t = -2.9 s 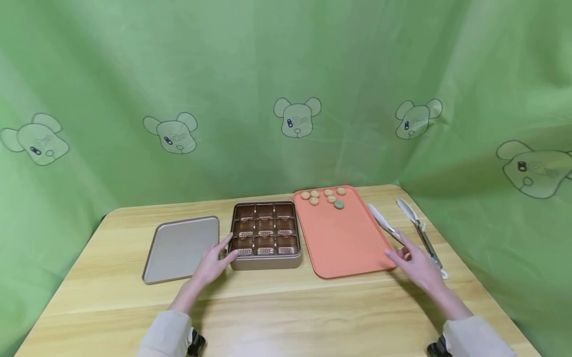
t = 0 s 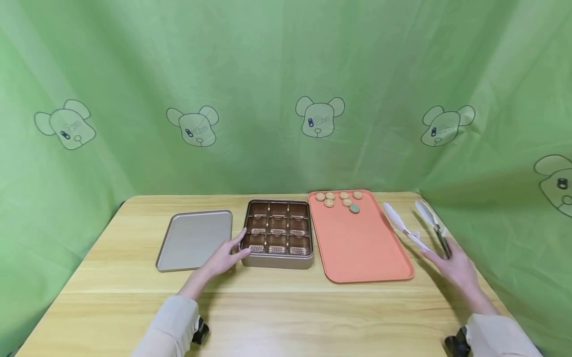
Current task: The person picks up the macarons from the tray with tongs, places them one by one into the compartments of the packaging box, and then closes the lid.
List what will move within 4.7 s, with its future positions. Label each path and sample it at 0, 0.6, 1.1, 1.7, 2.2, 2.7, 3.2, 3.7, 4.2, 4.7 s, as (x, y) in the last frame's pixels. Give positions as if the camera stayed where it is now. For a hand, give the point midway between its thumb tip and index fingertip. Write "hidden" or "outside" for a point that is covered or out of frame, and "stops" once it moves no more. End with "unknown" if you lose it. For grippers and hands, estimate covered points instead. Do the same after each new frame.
white-tipped metal tongs: (425, 233) (405, 227) (393, 230) (392, 235) (387, 235) (385, 232) (365, 229) (356, 222) (354, 221) (362, 225)
right hand: (443, 242) (430, 236) (419, 239) (417, 241) (411, 241) (406, 239) (387, 235) (378, 225) (376, 225) (386, 230)

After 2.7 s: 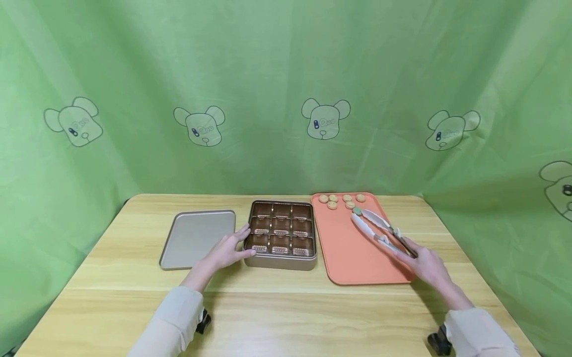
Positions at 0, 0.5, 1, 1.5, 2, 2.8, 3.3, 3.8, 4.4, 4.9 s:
white-tipped metal tongs: (388, 235) (369, 232) (360, 224) (358, 223) (365, 228) (358, 238) (355, 246) (358, 242) (379, 230) (382, 226)
tan macaron: (333, 205) (333, 205) (333, 205) (332, 205) (333, 207) (312, 222) (305, 238) (301, 252) stops
right hand: (410, 243) (390, 237) (381, 228) (379, 228) (389, 232) (386, 244) (384, 250) (386, 246) (401, 237) (402, 233)

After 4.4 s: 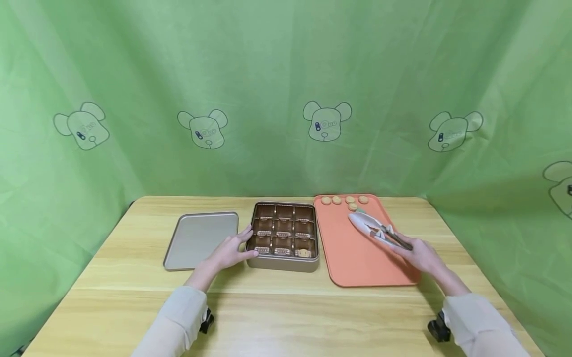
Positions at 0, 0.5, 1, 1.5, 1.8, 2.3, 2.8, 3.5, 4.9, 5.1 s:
white-tipped metal tongs: (382, 231) (384, 228) (378, 224) (378, 226) (380, 230) (378, 229) (370, 231) (337, 245) (366, 230) (376, 229)
tan macaron: (353, 206) (353, 206) (353, 206) (352, 210) (352, 212) (342, 207) (329, 212) (292, 234) (282, 251) (282, 251)
right hand: (404, 238) (405, 234) (400, 230) (400, 231) (403, 235) (405, 235) (398, 238) (367, 248) (393, 237) (403, 236)

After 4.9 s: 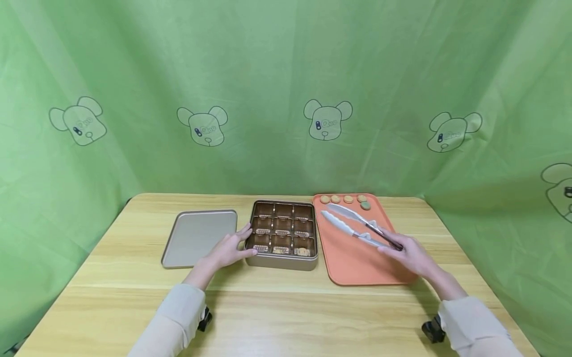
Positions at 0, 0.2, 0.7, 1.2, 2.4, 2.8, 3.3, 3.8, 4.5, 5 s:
white-tipped metal tongs: (365, 229) (375, 228) (393, 227) (391, 231) (389, 225) (386, 228) (368, 228) (342, 236) (309, 248) (306, 250)
green macaron: (365, 205) (365, 205) (365, 205) (365, 205) (367, 207) (361, 208) (337, 203) (305, 210) (268, 229) (260, 248)
right hand: (392, 237) (401, 236) (415, 234) (413, 237) (409, 233) (408, 237) (392, 238) (369, 244) (336, 254) (333, 255)

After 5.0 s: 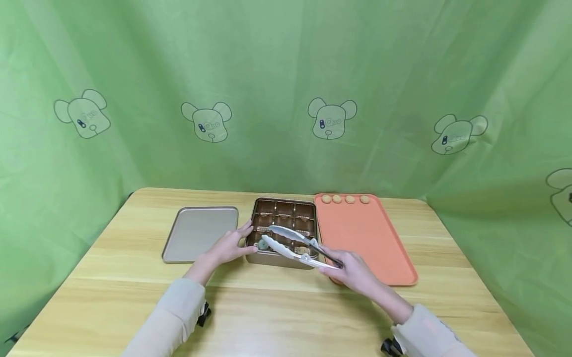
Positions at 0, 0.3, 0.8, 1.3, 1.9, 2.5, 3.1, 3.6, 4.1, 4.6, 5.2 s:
white-tipped metal tongs: (307, 249) (316, 242) (353, 229) (380, 230) (387, 228) (387, 221) (384, 215) (385, 219) (388, 227) (385, 240) (371, 239)
tan macaron: (365, 199) (365, 199) (365, 199) (365, 199) (365, 199) (365, 199) (367, 198) (367, 201) (367, 206) (357, 218) (335, 215)
right hand: (333, 254) (343, 249) (378, 236) (403, 238) (408, 236) (404, 229) (401, 224) (402, 226) (408, 235) (407, 248) (397, 249)

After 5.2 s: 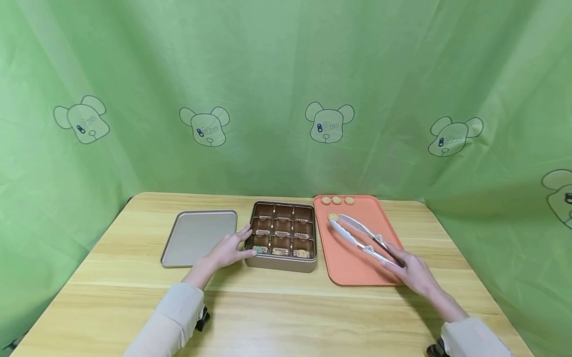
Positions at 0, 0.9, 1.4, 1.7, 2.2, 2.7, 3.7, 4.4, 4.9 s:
white-tipped metal tongs: (370, 241) (351, 244) (354, 238) (369, 220) (377, 220) (371, 218) (371, 220) (350, 225) (330, 235)
tan macaron: (333, 217) (303, 235) stops
tan macaron: (349, 200) (349, 200) (349, 200) (349, 200) (349, 200) (349, 200) (343, 200) (312, 207) (289, 220)
right hand: (396, 250) (377, 250) (380, 245) (392, 228) (398, 228) (391, 223) (393, 227) (376, 233) (358, 239)

